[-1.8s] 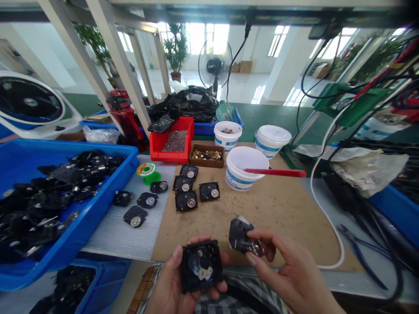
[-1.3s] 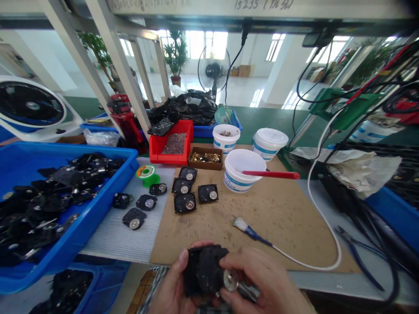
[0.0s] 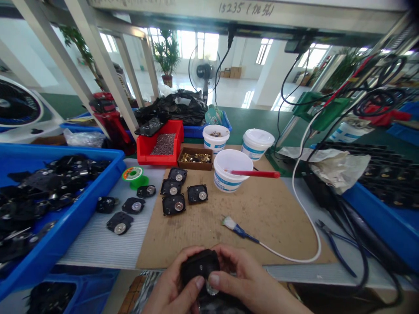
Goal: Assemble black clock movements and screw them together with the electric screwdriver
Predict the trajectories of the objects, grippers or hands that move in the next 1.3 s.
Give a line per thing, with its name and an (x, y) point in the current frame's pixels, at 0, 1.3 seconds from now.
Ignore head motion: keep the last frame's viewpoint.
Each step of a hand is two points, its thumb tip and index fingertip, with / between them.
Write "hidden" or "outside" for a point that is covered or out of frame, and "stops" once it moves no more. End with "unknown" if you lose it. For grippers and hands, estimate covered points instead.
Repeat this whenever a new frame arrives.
black clock movement case: (200, 271) (196, 259)
black clock movement cover with metal shaft: (202, 273) (198, 259)
blue-taped test probe with white cable: (235, 228) (223, 270)
left hand: (209, 275)/(202, 255) (199, 259)/(194, 240)
right hand: (210, 282)/(205, 274) (227, 277)/(217, 254)

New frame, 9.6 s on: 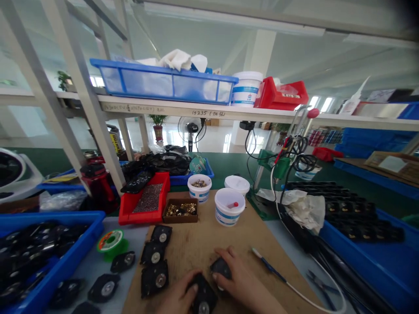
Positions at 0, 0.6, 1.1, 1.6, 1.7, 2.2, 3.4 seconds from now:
black clock movement case: (204, 297) (208, 285) (243, 280) (246, 270) (246, 270) hidden (245, 292)
black clock movement cover with metal shaft: (204, 299) (207, 286) (242, 279) (246, 270) (246, 270) hidden (245, 292)
black clock movement: (221, 271) hidden hidden (265, 280) (265, 280) hidden hidden
black clock movement: (161, 235) (162, 233) (219, 259) stops
black clock movement: (153, 255) hidden hidden (207, 275) (206, 278) (220, 292) (187, 307)
black clock movement: (155, 278) (155, 278) (196, 288) (193, 279) (193, 279) (188, 295) (156, 312)
left hand: (195, 281)/(202, 269) (174, 242)/(166, 227) (196, 301)/(212, 273) (184, 305)/(189, 262) (182, 306)/(192, 260) outside/(186, 280) outside/(164, 280)
right hand: (217, 276)/(213, 250) outside/(201, 267) (246, 310)/(235, 263) (211, 285)/(201, 257) (207, 290)/(203, 263) outside/(219, 258) outside/(230, 264)

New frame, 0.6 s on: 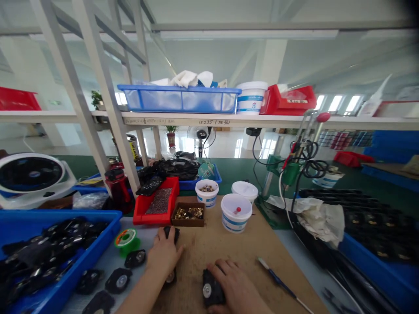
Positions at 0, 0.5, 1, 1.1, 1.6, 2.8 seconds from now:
black clock movement case: (213, 288) (248, 287) (250, 277) (250, 277) hidden (249, 298)
black clock movement cover with metal shaft: (211, 288) (246, 286) (250, 277) (250, 277) hidden (249, 298)
black clock movement: (172, 234) (224, 263) stops
black clock movement: hidden hidden (213, 278) (211, 282) (225, 297) (193, 307)
black clock movement: (170, 277) (200, 289) (198, 281) (198, 280) (193, 295) (164, 307)
left hand: (182, 243)/(175, 228) (200, 301)/(216, 276) (189, 304)/(195, 263) (187, 304)/(198, 261) outside/(192, 280) outside/(172, 278)
right hand: outside/(207, 270) outside/(241, 269) (216, 288)/(207, 260) (211, 292)/(209, 266) outside/(224, 262) outside/(235, 269)

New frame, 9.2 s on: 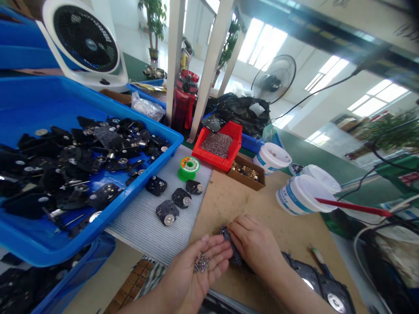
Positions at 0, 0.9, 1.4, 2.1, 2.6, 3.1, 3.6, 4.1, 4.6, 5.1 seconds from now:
handful of small screws: (201, 263) (201, 263) (208, 278) (203, 264) (202, 263) (202, 264) (204, 265) (207, 269) (224, 279) (241, 290)
left hand: (208, 236)/(224, 238) (207, 234)/(223, 237) (210, 246)/(230, 248) (207, 235)/(225, 239) (209, 235)/(226, 239) (209, 237)/(225, 239) (210, 237)/(226, 239) (210, 239)/(231, 240) (252, 289)/(257, 276) (247, 265)/(258, 259)
right hand: (232, 230)/(229, 236) (231, 234)/(227, 233) (222, 279)/(213, 273) (242, 231)/(239, 237) (240, 231)/(236, 237) (227, 227)/(227, 231) (228, 227)/(227, 231) (223, 273)/(216, 266) (253, 283)/(254, 293) (256, 239)/(253, 244)

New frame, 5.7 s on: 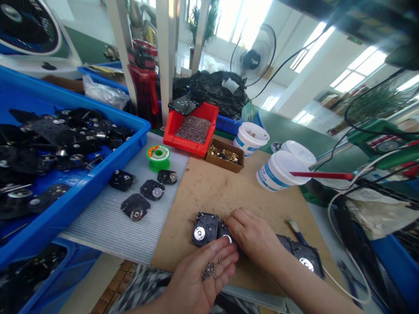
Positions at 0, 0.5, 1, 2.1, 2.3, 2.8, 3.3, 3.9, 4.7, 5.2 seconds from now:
handful of small screws: (209, 271) (209, 270) (208, 269) (211, 271) (211, 268) (212, 269) (212, 269) (212, 269) (238, 282) (244, 278)
left hand: (212, 243)/(228, 240) (213, 243)/(229, 240) (214, 242)/(228, 239) (215, 244)/(231, 240) (214, 241)/(229, 238) (213, 241)/(229, 240) (214, 241)/(229, 239) (214, 236)/(233, 239) (245, 255)/(258, 257) (246, 251)/(257, 248)
right hand: (231, 229)/(229, 232) (229, 224)/(229, 229) (229, 224)/(227, 227) (247, 225)/(244, 229) (243, 223)/(240, 227) (243, 228)/(241, 233) (243, 230)/(239, 237) (236, 240)/(229, 233) (266, 241)/(265, 248) (255, 229)/(257, 235)

